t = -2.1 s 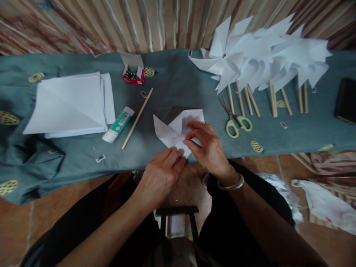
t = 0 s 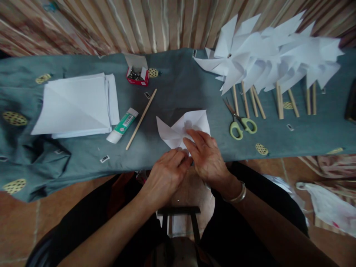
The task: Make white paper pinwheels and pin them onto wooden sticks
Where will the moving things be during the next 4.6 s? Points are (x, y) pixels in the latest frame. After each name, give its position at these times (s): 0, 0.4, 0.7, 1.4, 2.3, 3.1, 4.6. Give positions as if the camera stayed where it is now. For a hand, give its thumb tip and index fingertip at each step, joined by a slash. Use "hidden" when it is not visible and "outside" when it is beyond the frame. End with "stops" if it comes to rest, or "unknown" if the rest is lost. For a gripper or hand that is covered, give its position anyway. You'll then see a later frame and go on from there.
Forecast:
right hand: (188, 151)/(178, 143) (188, 148)/(180, 145) (189, 152)/(178, 143) (204, 124)/(198, 107) (217, 139)/(215, 130) (225, 145)/(208, 140) (202, 151)/(196, 153)

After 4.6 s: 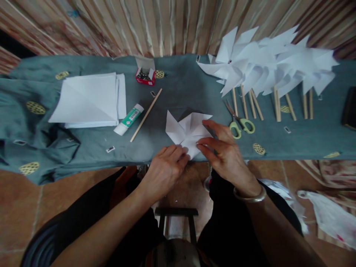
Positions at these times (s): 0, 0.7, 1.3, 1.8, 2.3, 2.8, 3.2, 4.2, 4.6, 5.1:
right hand: (201, 145)/(195, 147) (194, 139)/(189, 142) (194, 139)/(190, 140) (194, 140)/(188, 139) (193, 141)/(186, 138) (191, 142)/(186, 137) (193, 145)/(181, 137) (202, 142)/(189, 136) (200, 146)/(187, 138) (201, 142)/(190, 135)

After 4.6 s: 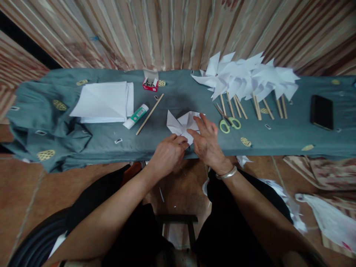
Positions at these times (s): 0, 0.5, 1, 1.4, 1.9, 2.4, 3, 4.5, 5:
right hand: (195, 137)/(185, 132) (197, 135)/(187, 130) (188, 137)/(181, 131) (195, 136)/(184, 127) (192, 138)/(184, 131) (195, 136)/(184, 129) (197, 135)/(186, 127) (202, 128)/(191, 120) (199, 121)/(198, 125)

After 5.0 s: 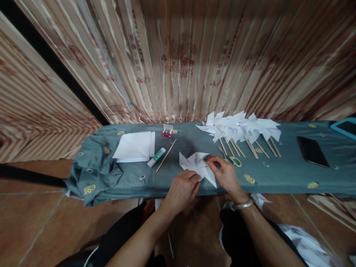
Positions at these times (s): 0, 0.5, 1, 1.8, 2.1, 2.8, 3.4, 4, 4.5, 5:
small metal thumbtack: hidden hidden hidden hidden hidden hidden (197, 168) (206, 176) (207, 176) hidden
left hand: (198, 184)/(201, 181) (196, 176)/(195, 180) (184, 171)/(185, 176) (187, 174)/(187, 179) (188, 175)/(188, 180) (183, 166)/(186, 165) (199, 168)/(197, 167) (210, 176)/(206, 176) (211, 179)/(209, 175) (185, 170)/(180, 164)
right hand: (208, 162)/(207, 164) (175, 140)/(173, 140) (166, 132)/(167, 131) (167, 132)/(167, 130) (166, 132)/(167, 130) (170, 127)/(168, 131) (196, 165)/(197, 169) (208, 179)/(207, 178) (209, 177)/(208, 178) (216, 167)/(216, 168)

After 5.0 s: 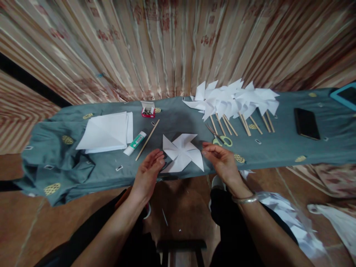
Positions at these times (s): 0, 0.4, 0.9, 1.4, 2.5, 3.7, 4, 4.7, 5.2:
white paper pinwheel: (181, 151) (180, 151) (180, 150) (179, 153) (184, 158) stops
left hand: (165, 158)/(160, 151) (165, 157)/(161, 150) (171, 154)/(171, 150) (180, 157)/(176, 153) (185, 162)/(183, 157) stops
right hand: (202, 151)/(203, 152) (193, 154)/(194, 154) (194, 151)/(196, 152) (194, 156)/(195, 156) (190, 161)/(189, 163) (189, 163)/(189, 165) (189, 163)/(188, 164) (188, 163)/(189, 164) (189, 162)/(190, 161)

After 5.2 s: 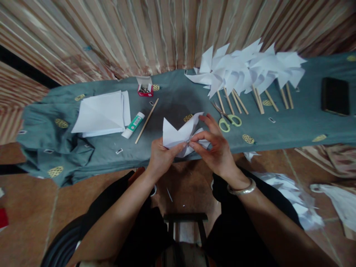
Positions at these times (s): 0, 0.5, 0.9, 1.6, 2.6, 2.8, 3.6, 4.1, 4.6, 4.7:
white paper pinwheel: (186, 141) (187, 141) (186, 140) (187, 140) (188, 138) (188, 138) (190, 137) (191, 137) (197, 139) (198, 138)
left hand: (188, 144)/(184, 139) (188, 144)/(183, 138) (188, 143)/(182, 138) (188, 143)/(183, 139) (189, 140)/(184, 136) (189, 140)/(184, 135) (192, 142)/(186, 133) (155, 114)/(159, 104) (157, 107)/(160, 104) (159, 107)/(163, 103)
right hand: (191, 143)/(192, 142) (190, 142)/(201, 118) (189, 141)/(205, 114) (189, 141)/(203, 118) (189, 138)/(205, 116) (190, 138)/(205, 115) (192, 137)/(205, 115) (197, 138)/(205, 118) (204, 140)/(209, 120) (205, 140)/(210, 119)

